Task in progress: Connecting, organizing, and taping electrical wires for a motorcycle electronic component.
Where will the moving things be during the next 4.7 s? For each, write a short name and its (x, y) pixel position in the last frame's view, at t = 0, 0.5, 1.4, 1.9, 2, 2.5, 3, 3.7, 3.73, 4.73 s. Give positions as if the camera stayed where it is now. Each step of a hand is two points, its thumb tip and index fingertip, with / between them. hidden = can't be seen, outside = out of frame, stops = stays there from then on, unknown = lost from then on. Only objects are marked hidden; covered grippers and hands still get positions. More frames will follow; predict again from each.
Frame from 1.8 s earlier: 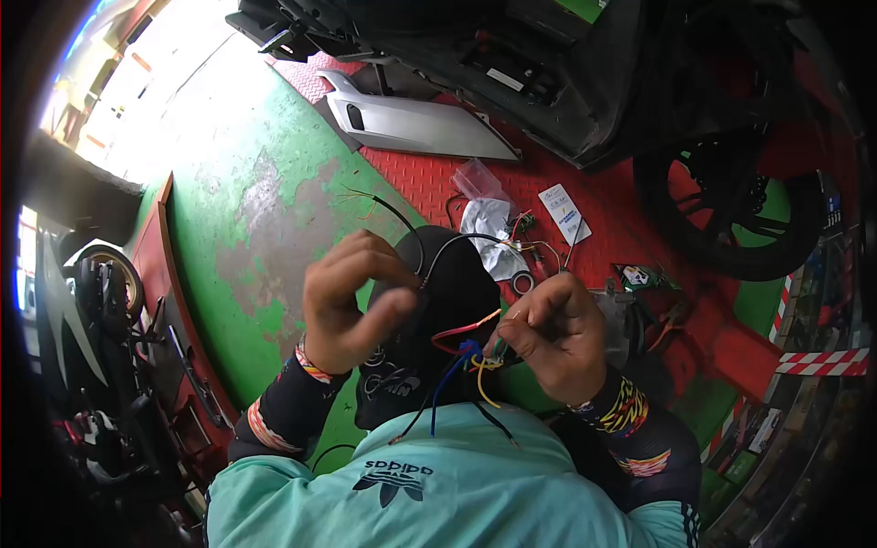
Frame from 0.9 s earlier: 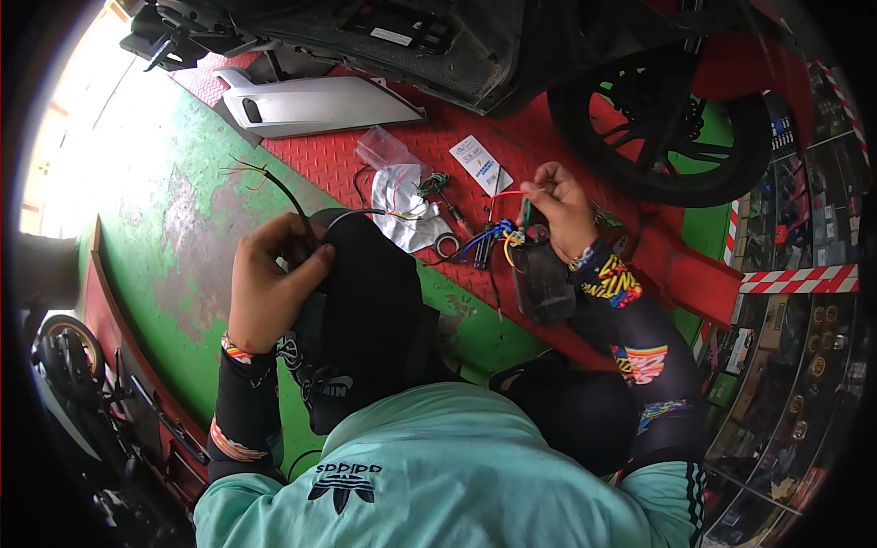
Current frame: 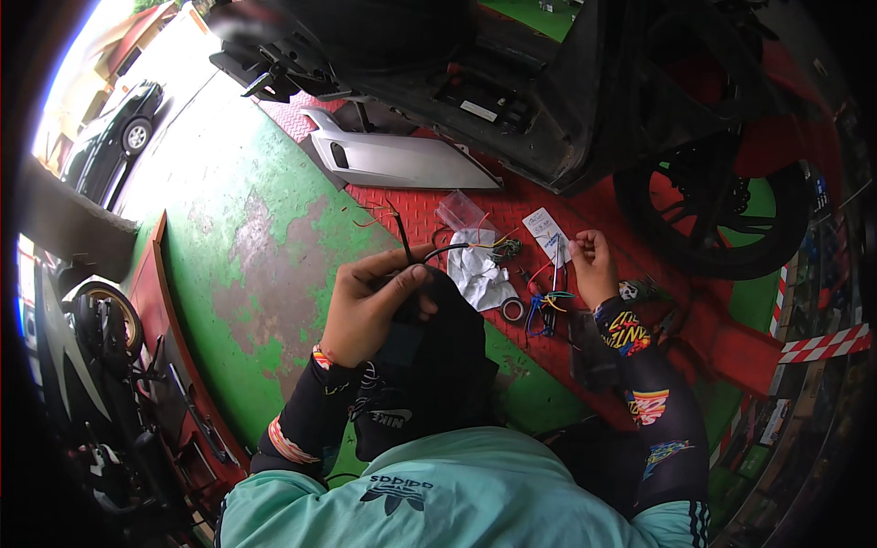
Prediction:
black sheathed cable with thin colored wire ends: (418, 262) (435, 266) (435, 292) (436, 296) (438, 297) (458, 295) (469, 287) (475, 281) (474, 282) (493, 273)
left hand: (420, 271)/(428, 252) (428, 275)/(418, 229) (409, 244)/(405, 231) (413, 245)/(398, 221) (417, 249)/(410, 230) (457, 260)/(452, 250) (464, 270)/(467, 261) (466, 273)/(458, 266) (465, 273)/(457, 267) (487, 270)/(482, 242)
right hand: (570, 244)/(577, 240) (493, 259)/(487, 247) (488, 270)/(499, 251) (459, 313)/(462, 311) (460, 310)/(459, 308) (477, 296)/(475, 286) (482, 276)/(491, 261) (484, 280)/(493, 266) (483, 282)/(492, 266) (504, 290)/(515, 283)

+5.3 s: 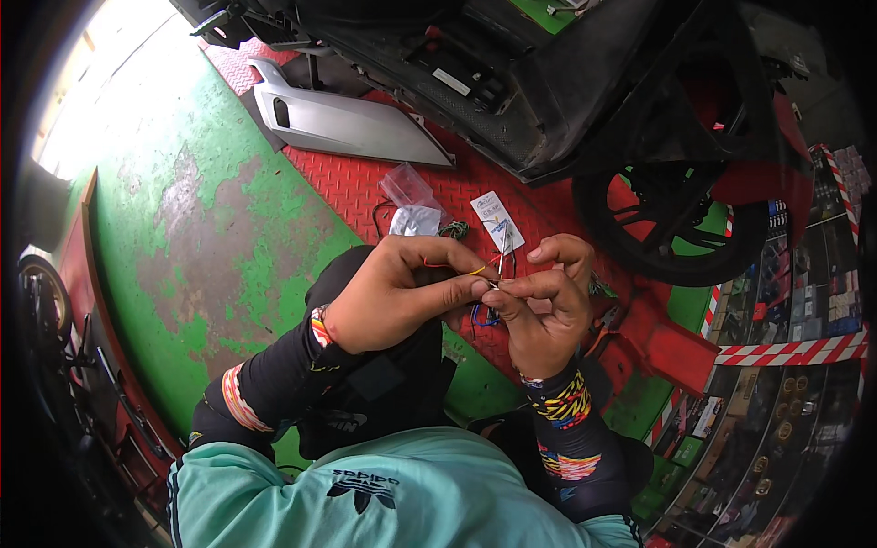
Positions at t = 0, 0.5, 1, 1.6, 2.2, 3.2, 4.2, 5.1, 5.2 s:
black sheathed cable with thin colored wire ends: (477, 277) (478, 288) (478, 287) (473, 285) (470, 279) (466, 278) (484, 310) (483, 316) (482, 322)
left hand: (478, 288)/(487, 281) (478, 308)/(489, 290) (479, 303)/(483, 287) (475, 298)/(468, 289) (472, 291)/(462, 286) (474, 295)/(463, 288) (464, 323)/(470, 312) (467, 327)/(472, 314) (472, 326)/(475, 316)
right hand: (473, 299)/(501, 290) (476, 308)/(505, 299) (483, 301)/(503, 293) (480, 304)/(494, 289) (490, 296)/(498, 286) (505, 293)/(500, 287) (507, 303)/(487, 301) (506, 320)/(512, 310) (501, 322)/(507, 318)

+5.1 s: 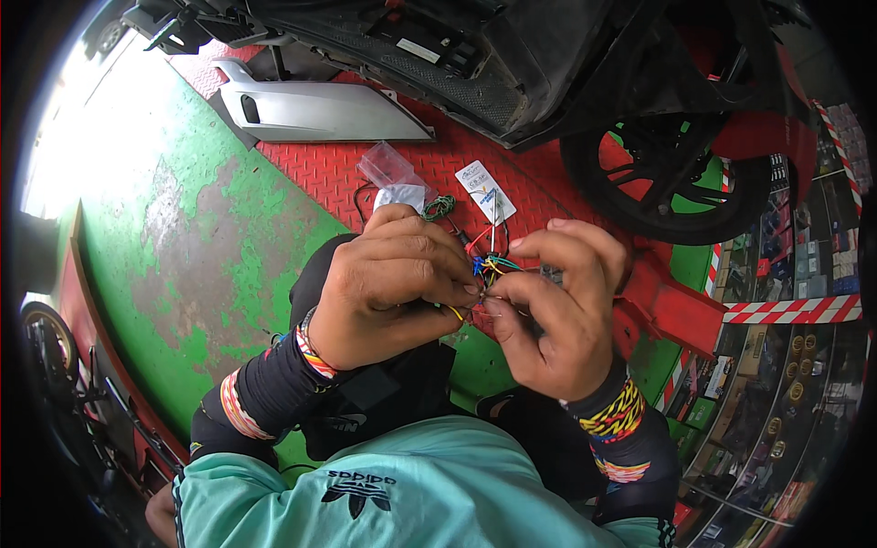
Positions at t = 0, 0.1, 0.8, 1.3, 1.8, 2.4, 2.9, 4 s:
right hand: (498, 304)/(503, 293) (492, 307)/(499, 302) (512, 304)/(505, 301) (519, 301)/(514, 291) (499, 311)/(500, 303) (515, 309)/(513, 301) (506, 315)/(500, 302) (507, 316)/(507, 300)

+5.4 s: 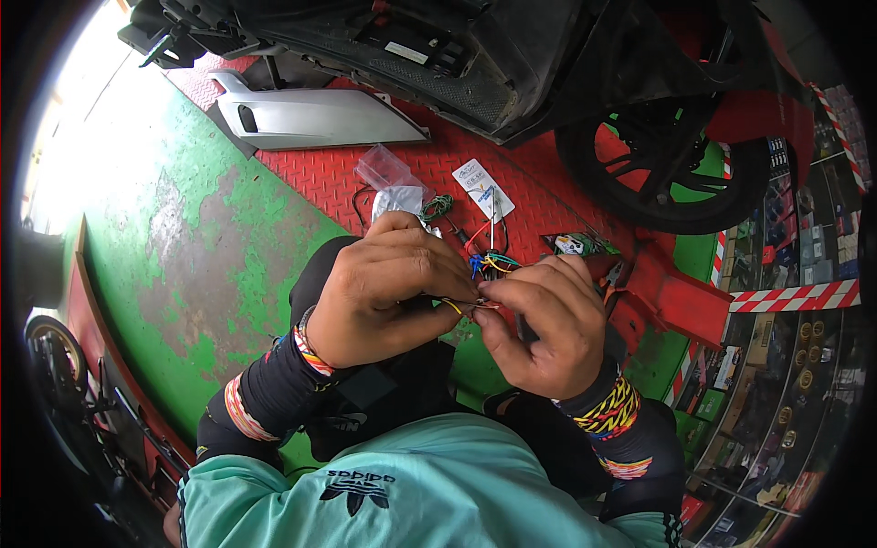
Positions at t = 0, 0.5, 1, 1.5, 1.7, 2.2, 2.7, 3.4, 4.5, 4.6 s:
black sheathed cable with thin colored wire ends: (463, 306) (462, 303) (468, 299) (458, 302) (460, 302) (453, 315) (449, 320) (457, 328) (454, 321) (455, 321)
left hand: (453, 310)/(462, 299) (460, 316)/(450, 308) (462, 301)/(454, 294) (443, 265)/(457, 260) (439, 264)/(456, 255) (443, 277)/(463, 275) (445, 300)/(448, 296) (446, 319)/(452, 304) (456, 319)/(457, 310) (457, 317)/(457, 308)
right hand: (491, 304)/(497, 290) (484, 306)/(490, 296) (499, 280)/(485, 280) (487, 283)/(502, 242) (476, 294)/(479, 264) (489, 290)/(481, 279) (484, 308)/(479, 286) (473, 325)/(491, 267) (485, 314)/(477, 289) (484, 317)/(477, 292)

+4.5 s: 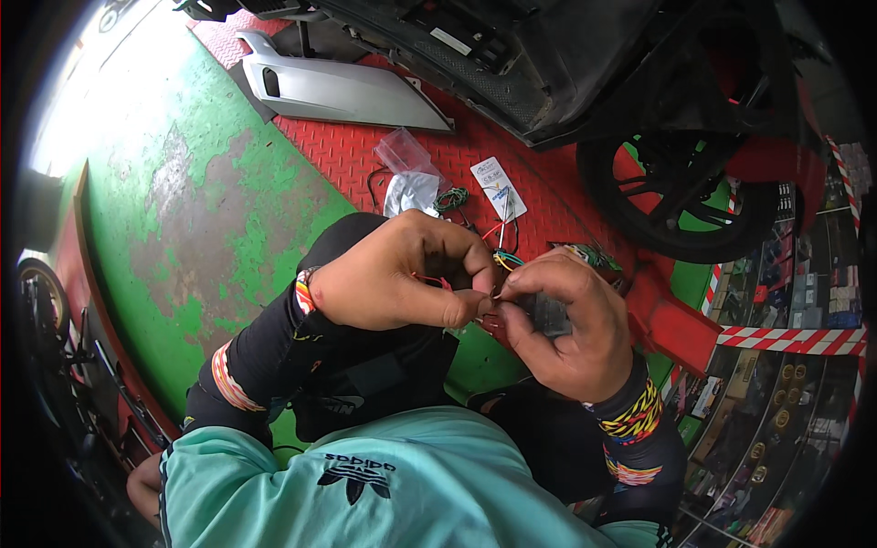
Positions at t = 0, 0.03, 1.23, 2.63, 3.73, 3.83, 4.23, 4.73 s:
black sheathed cable with thin colored wire ends: (480, 312) (480, 312) (472, 334) (479, 306) (488, 317) stops
right hand: (509, 309)/(512, 283) (507, 312)/(511, 286) (520, 319)/(516, 304) (511, 307)/(510, 328) (546, 294)/(539, 271) (537, 317)/(524, 305) (509, 314)/(509, 310) (538, 309)/(522, 288)

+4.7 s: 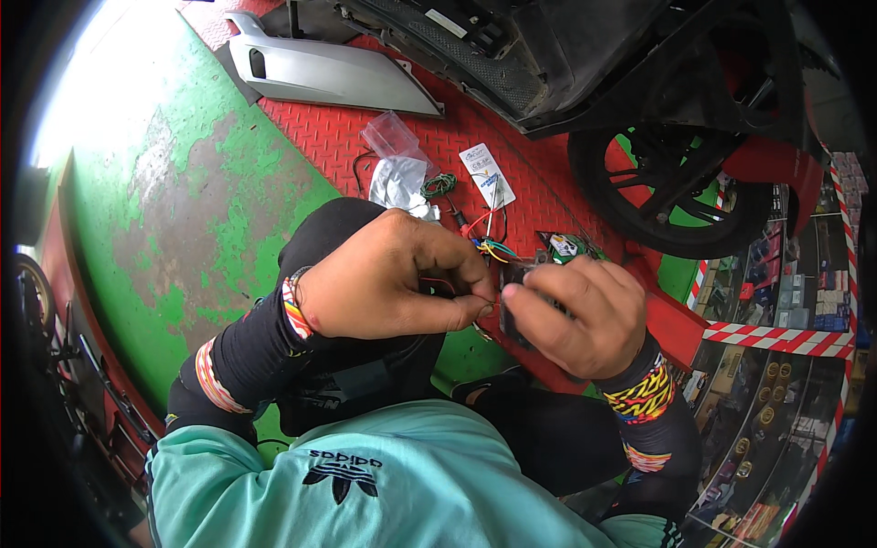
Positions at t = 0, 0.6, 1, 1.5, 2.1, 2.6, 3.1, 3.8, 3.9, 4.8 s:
black sheathed cable with thin colored wire ends: (478, 315) (478, 315) (479, 315) (478, 314) (478, 313) (481, 317) (480, 304) (482, 310) (483, 310) (488, 297)
left hand: (480, 312)/(478, 305) (476, 310)/(477, 301) (482, 314)/(479, 305) (475, 309)/(476, 300) (477, 307)/(476, 300) (482, 308)/(479, 301) (476, 301)/(475, 291) (482, 300)/(480, 296) (485, 299)/(483, 296) (474, 292)/(486, 275)
right hand: (531, 302)/(516, 280) (509, 298)/(498, 321) (527, 318)/(523, 300) (511, 308)/(504, 308) (507, 313)/(509, 299) (540, 299)/(543, 271) (503, 305)/(501, 311) (507, 312)/(504, 281) (500, 307)/(505, 271) (517, 287)/(517, 270)

